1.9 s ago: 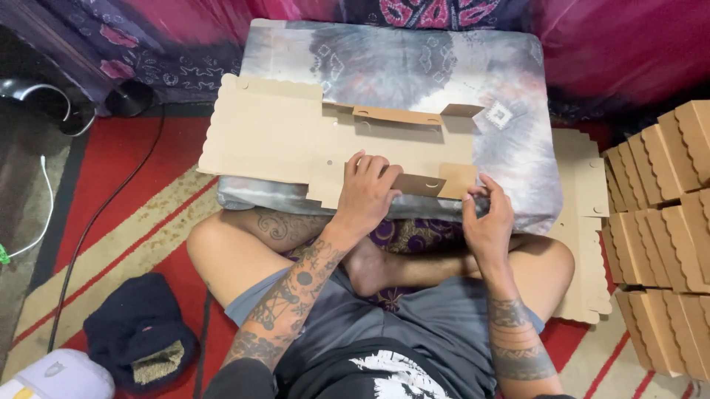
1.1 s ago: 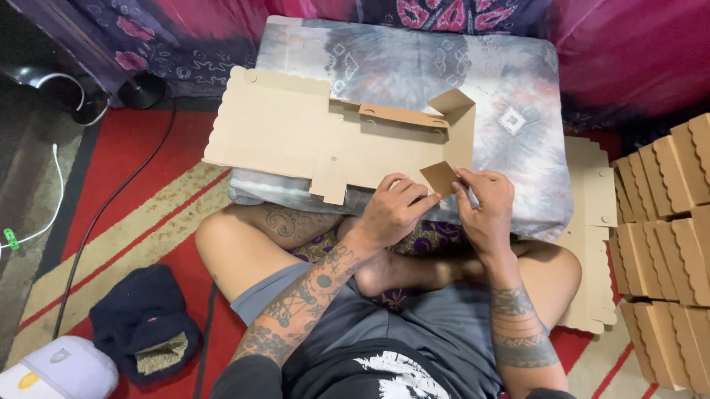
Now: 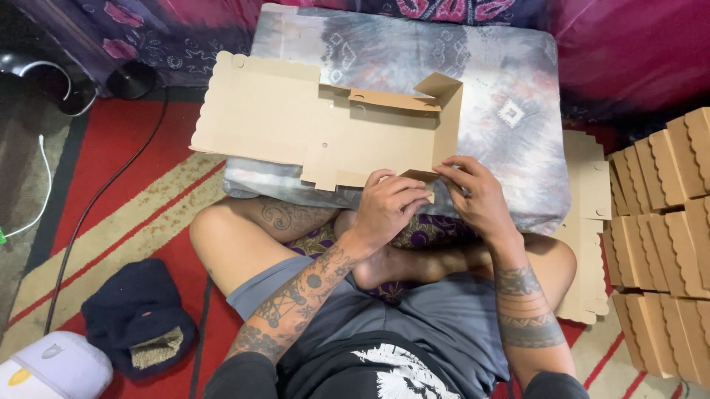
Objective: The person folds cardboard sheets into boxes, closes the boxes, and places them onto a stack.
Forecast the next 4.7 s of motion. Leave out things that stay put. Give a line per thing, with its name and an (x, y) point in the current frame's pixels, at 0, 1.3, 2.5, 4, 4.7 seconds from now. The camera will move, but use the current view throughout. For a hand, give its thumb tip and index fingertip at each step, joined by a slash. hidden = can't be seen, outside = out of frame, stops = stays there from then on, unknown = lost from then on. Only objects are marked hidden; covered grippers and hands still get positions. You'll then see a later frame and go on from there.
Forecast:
brown cardboard box blank with scalloped lid: (331, 123) (337, 122) (330, 139) (321, 134) (320, 134)
left hand: (427, 197)/(428, 195) (430, 131)/(410, 95) (428, 240)/(430, 203) (405, 195)/(414, 198) (405, 196)/(411, 198)
right hand: (442, 175)/(435, 169) (432, 194)/(433, 175) (442, 123)/(447, 104) (427, 187)/(417, 179) (422, 187)/(412, 179)

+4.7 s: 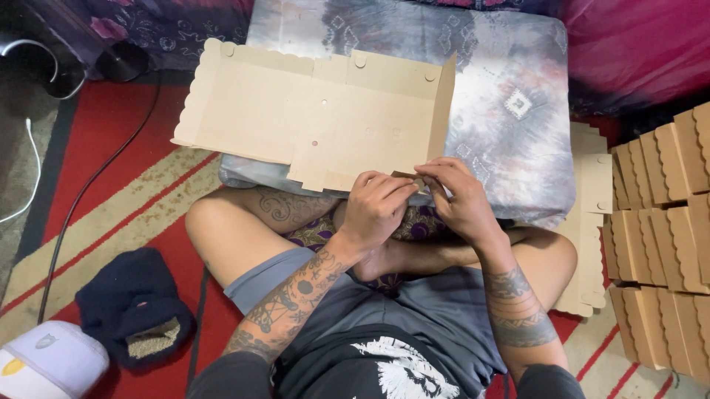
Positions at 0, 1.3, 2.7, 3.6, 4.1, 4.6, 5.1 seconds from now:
left hand: (409, 187)/(415, 189) (418, 192)/(422, 194) (421, 196)/(426, 165) (424, 194)/(435, 183) (423, 187)/(430, 188) (413, 181)/(416, 185) (382, 198)/(391, 163)
right hand: (426, 178)/(417, 170) (431, 191)/(417, 177) (442, 192)/(443, 159) (431, 194)/(444, 175) (435, 188)/(439, 184) (435, 188)/(436, 187) (444, 181)/(447, 179)

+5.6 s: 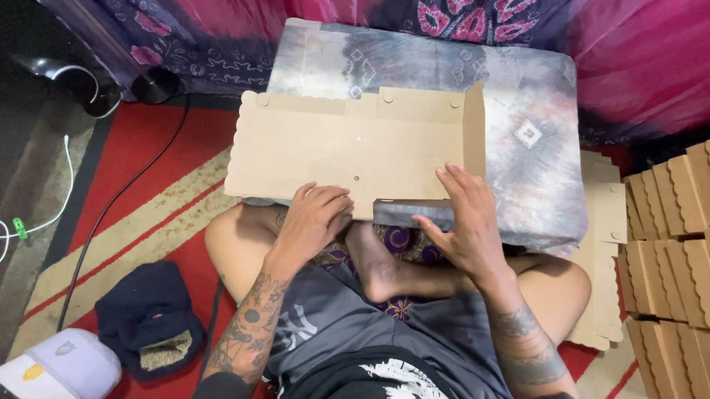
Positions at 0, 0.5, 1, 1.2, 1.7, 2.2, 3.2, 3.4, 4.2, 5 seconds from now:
brown cardboard box blank with scalloped lid: (358, 152) (356, 150) (358, 148) (358, 148) (371, 147) (376, 144) (376, 145) stops
left hand: (342, 216)/(351, 203) (348, 206)/(350, 206) (350, 200)/(356, 202) (345, 202)/(347, 201) (384, 189)/(385, 191) (381, 187)/(387, 184) (388, 190)/(399, 185) (389, 190)/(400, 184) (379, 194)/(401, 182) (389, 195)/(408, 184)
right hand: (416, 217)/(437, 170) (401, 198)/(396, 194) (397, 199)/(390, 195) (398, 199)/(392, 197) (393, 213)/(385, 211) (395, 211)/(387, 209) (395, 211)/(393, 206) (396, 208)/(393, 200) (397, 212)/(397, 187) (395, 209)/(398, 188)

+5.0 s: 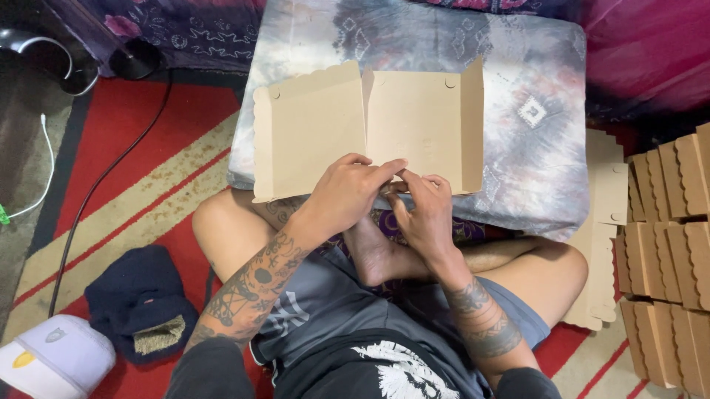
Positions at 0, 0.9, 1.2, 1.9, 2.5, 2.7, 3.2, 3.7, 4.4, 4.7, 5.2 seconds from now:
left hand: (382, 179)/(402, 168) (374, 177)/(392, 162) (370, 184)/(392, 166) (380, 188)/(402, 165) (376, 218)/(398, 179) (376, 210)/(397, 178) (360, 210)/(377, 182) (382, 186)/(393, 182) (379, 190)/(395, 184) (382, 190)/(396, 184) (379, 205)/(394, 185)
right hand: (389, 194)/(392, 172) (378, 199)/(384, 190) (386, 189)/(394, 177) (391, 193)/(394, 175) (394, 193)/(395, 171) (395, 192)/(395, 171) (394, 201)/(387, 191) (395, 197)/(393, 192) (397, 196)/(396, 190) (399, 194)/(402, 188) (395, 192)/(405, 175)

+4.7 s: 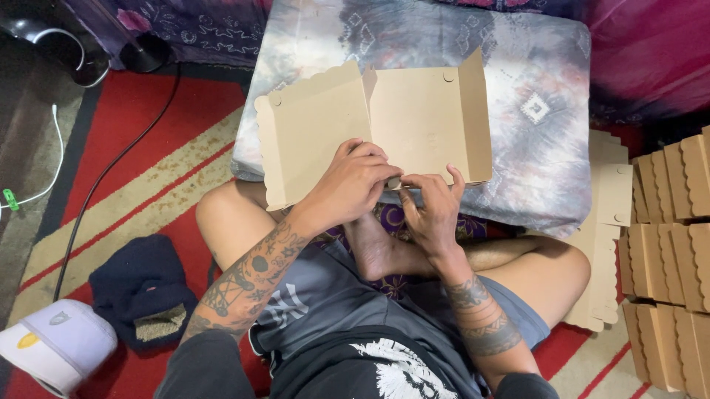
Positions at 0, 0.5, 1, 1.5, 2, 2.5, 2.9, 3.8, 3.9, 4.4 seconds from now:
brown cardboard box blank with scalloped lid: (374, 129) (371, 129) (370, 130) (368, 132) (363, 126) (374, 101) (365, 91) (444, 108) (441, 107) (430, 105)
left hand: (384, 181)/(398, 175) (380, 196)/(396, 177) (383, 187)/(387, 181) (382, 185)/(384, 184) (380, 182)/(376, 176) (355, 136)/(359, 118) (356, 155)/(315, 125) (416, 198)/(416, 148) (392, 226)/(394, 194) (361, 169)/(354, 167)
right hand: (400, 186)/(403, 179) (397, 184)/(407, 167) (397, 191)/(392, 171) (398, 191)/(398, 174) (442, 188)/(447, 184) (415, 193)/(419, 181) (480, 150)/(496, 136) (475, 154)/(464, 146) (466, 166)/(468, 157) (412, 190)/(418, 171)

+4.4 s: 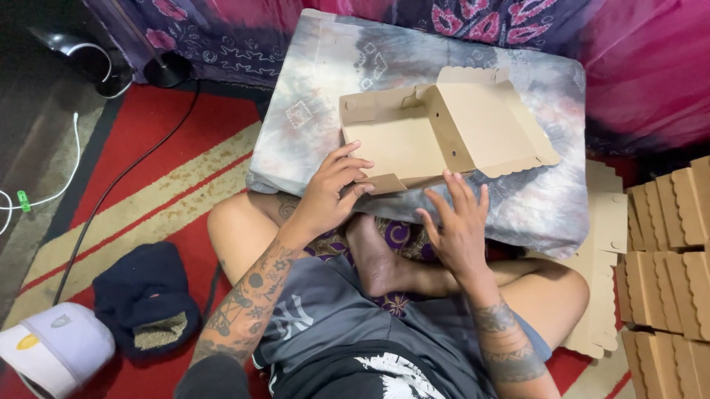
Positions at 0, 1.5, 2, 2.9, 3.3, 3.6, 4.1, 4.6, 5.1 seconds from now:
brown cardboard box blank with scalloped lid: (440, 130) (443, 135) (441, 126) (440, 124) (438, 125) (439, 124) (435, 121) (428, 118) (428, 122)
left hand: (375, 186)/(367, 184) (370, 178)/(366, 174) (387, 175)/(386, 175) (394, 197)/(407, 182) (392, 201)/(409, 182) (393, 201)/(408, 183) (389, 202)/(397, 186) (380, 193)/(378, 187) (382, 186)/(370, 186)
right hand: (420, 209)/(427, 191) (407, 215)/(422, 208) (398, 205)/(405, 212) (413, 192)/(414, 208) (412, 193)/(412, 207) (411, 194)/(411, 208) (407, 197)/(404, 196) (414, 198)/(418, 191) (445, 186)/(468, 169)

